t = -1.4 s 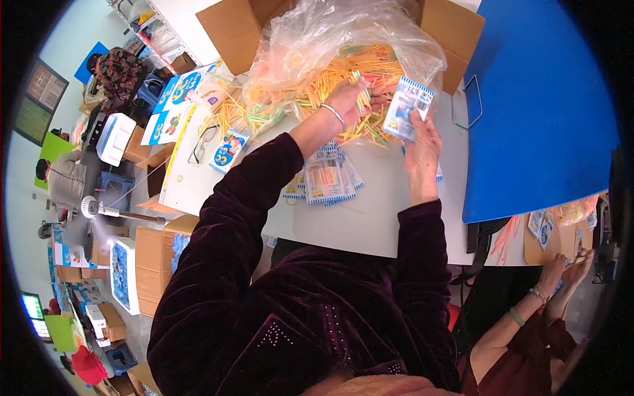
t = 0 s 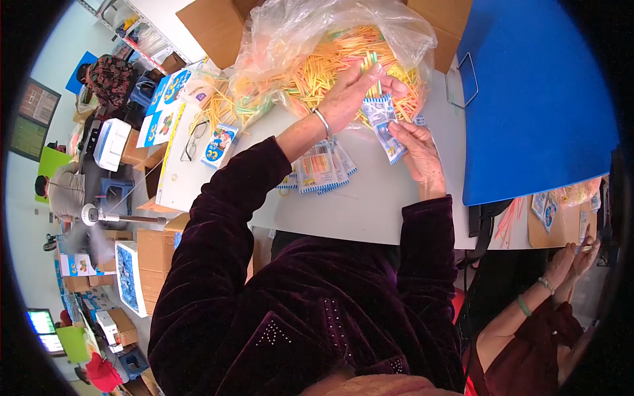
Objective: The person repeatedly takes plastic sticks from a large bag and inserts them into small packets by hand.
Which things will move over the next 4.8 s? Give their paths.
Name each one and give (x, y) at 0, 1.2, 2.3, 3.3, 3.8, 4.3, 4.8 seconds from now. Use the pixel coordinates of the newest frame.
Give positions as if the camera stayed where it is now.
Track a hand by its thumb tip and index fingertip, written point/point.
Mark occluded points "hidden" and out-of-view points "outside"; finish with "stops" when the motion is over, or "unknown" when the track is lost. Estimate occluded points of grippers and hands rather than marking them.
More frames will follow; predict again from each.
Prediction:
blue and white packet: (384, 127) (443, 116) (415, 123) (390, 136) (341, 138) (317, 162) (317, 162)
blue and white packet: hidden (420, 138) (420, 138) (420, 138) (420, 138) (420, 138) (389, 129)
yellow-green plastic stick: hidden (383, 138) (375, 81) hidden hidden hidden hidden
left hand: (381, 66)/(389, 78) (381, 132)/(387, 127) (371, 95)/(377, 78) (396, 127)/(397, 117) (348, 131)/(354, 116) (338, 137)/(345, 117) (384, 123)/(383, 117)
right hand: (394, 127)/(387, 124) (440, 126)/(434, 117) (414, 131)/(408, 127) (392, 143)/(385, 139) (426, 138)/(433, 132) (432, 138)/(440, 137) (398, 134)/(399, 130)

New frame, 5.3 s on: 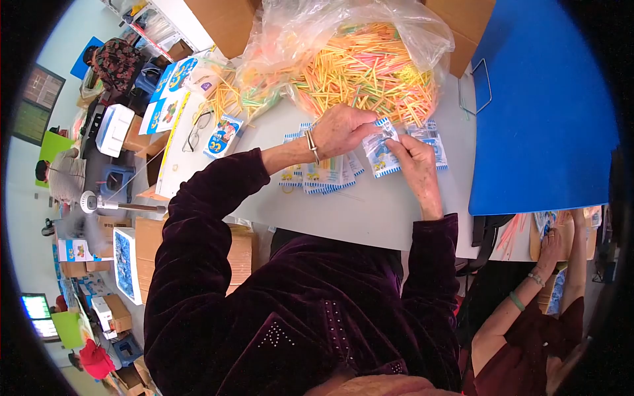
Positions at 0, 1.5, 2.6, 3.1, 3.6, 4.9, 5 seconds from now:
blue and white packet: (382, 148) (404, 135) (400, 140) (400, 142) (400, 145) (400, 132) (402, 131)
bunch of colored plastic sticks: hidden hidden (390, 70) (384, 71) (390, 83) (393, 115) (395, 124)
left hand: (376, 132)/(370, 128) (384, 62)/(378, 56) (398, 62)/(407, 76) (390, 63)/(403, 80) (397, 80)/(410, 97) (392, 87)/(402, 82) (397, 90)/(399, 86)
right hand: (389, 145)/(397, 154) (407, 135)/(413, 148) (405, 140)/(396, 141) (404, 143)/(397, 142) (404, 145)/(395, 144) (406, 129)/(399, 136) (408, 130)/(400, 135)

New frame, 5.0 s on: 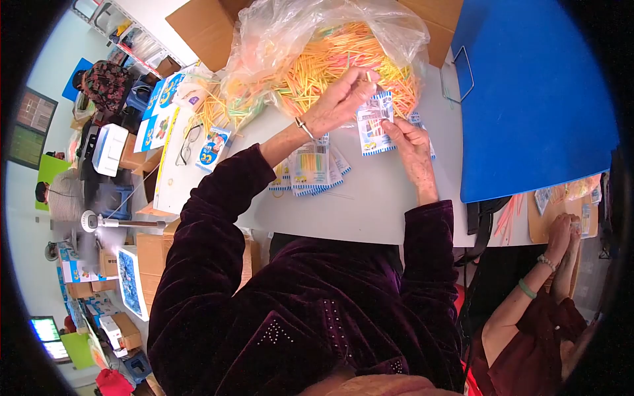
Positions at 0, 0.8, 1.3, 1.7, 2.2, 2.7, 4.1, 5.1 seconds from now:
blue and white packet: (375, 124) (381, 116) (384, 121) (387, 118) (385, 119) (385, 118) (307, 153) (307, 157)
left hand: (371, 85)/(375, 81) (382, 99)/(388, 85) (393, 112)/(396, 90) (391, 113)/(395, 86) (384, 116)/(383, 87) (386, 121)/(388, 84) (310, 144)/(315, 127) (332, 132)/(338, 113)
right hand: (386, 123)/(381, 130) (388, 122)/(380, 118) (382, 132)/(376, 128) (384, 133)/(378, 129) (381, 132)/(377, 130) (381, 135)/(378, 131) (423, 136)/(436, 135) (434, 134)/(436, 136)

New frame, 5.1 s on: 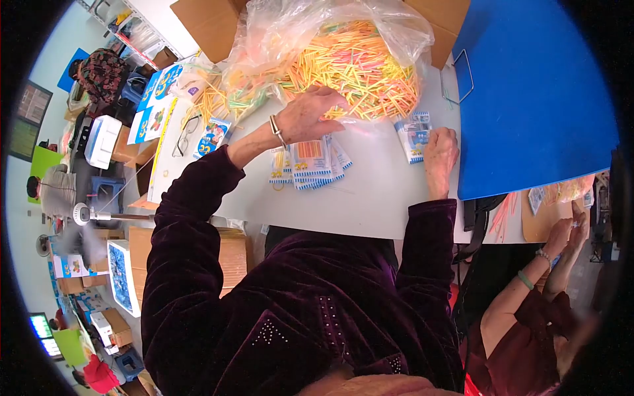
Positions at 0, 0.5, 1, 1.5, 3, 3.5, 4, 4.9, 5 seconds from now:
blue and white packet: (415, 137) (421, 127) (387, 123) (380, 125) (383, 121) (385, 119) (382, 123) stops
bunch of colored plastic sticks: hidden hidden hidden hidden hidden (351, 47) (359, 53) (371, 77) (368, 77)
left hand: (337, 126)/(343, 108) (378, 112)/(378, 91) (378, 106)/(373, 104) (373, 107)/(364, 106) (373, 46)/(368, 42) (357, 46)/(358, 56) (368, 48)/(378, 59) (381, 83)/(389, 91) (379, 84)/(388, 91)
right hand: (434, 133)/(436, 135) (451, 119)/(451, 116) (396, 122)/(395, 121) (389, 124)/(390, 130) (396, 123)/(402, 132) (396, 119)/(395, 131) (392, 123)/(387, 127) stops

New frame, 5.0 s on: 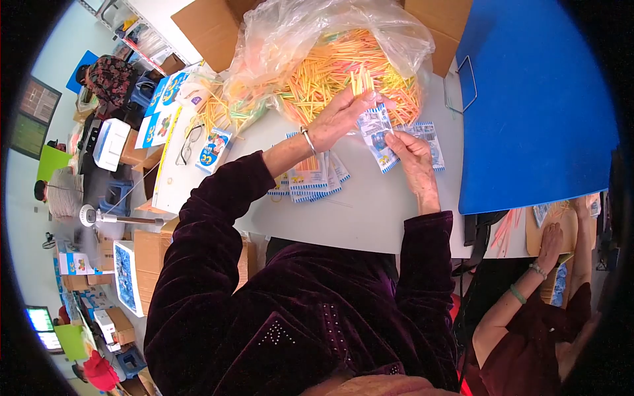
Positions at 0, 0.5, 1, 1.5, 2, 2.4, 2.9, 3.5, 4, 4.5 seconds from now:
blue and white packet: (379, 138) (373, 132) (370, 115) (373, 111) (409, 109) (403, 111) (381, 122) (377, 133) (399, 117) (394, 121)
orange plastic stick: hidden hidden (379, 166) (379, 166) (379, 166) (377, 125) (370, 62) hidden hidden hidden
left hand: (374, 97)/(384, 103) (365, 94)/(380, 94) (363, 91)/(371, 90) (373, 100)/(375, 79) (373, 119)/(377, 110) (379, 181)/(387, 170) (372, 69)/(373, 43) (374, 109)/(382, 111) (345, 105)/(347, 97) (341, 100)/(346, 78)
right hand: (388, 137)/(381, 139) (384, 131)/(376, 134) (381, 116)/(375, 113) (377, 121)/(372, 115) (408, 117)/(401, 111) (407, 118)/(401, 111) (388, 128)/(379, 123) (381, 134)/(371, 129) (405, 120)/(396, 112) (397, 126)/(390, 119)

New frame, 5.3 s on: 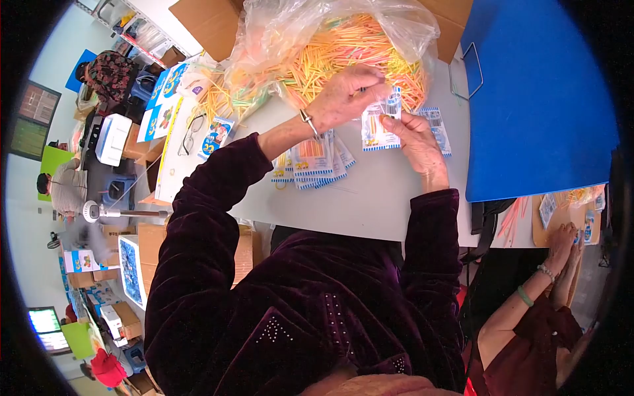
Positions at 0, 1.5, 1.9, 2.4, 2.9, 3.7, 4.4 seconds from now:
blue and white packet: (381, 120) (333, 153) stops
blue and white packet: (436, 131) (404, 127) (381, 127) (383, 120) (381, 119) (386, 114) (402, 106)
left hand: (384, 94)/(386, 87) (400, 106)/(401, 86) (375, 111)/(366, 106) (358, 68)/(356, 64) (322, 43)/(324, 39) (323, 45)/(323, 40) (360, 43)/(366, 48)
right hand: (385, 122)/(378, 119) (415, 118)/(414, 113) (387, 122)/(392, 130) (395, 119)/(406, 130) (394, 120)/(404, 128) (398, 116)/(399, 125) (411, 108)/(402, 111)

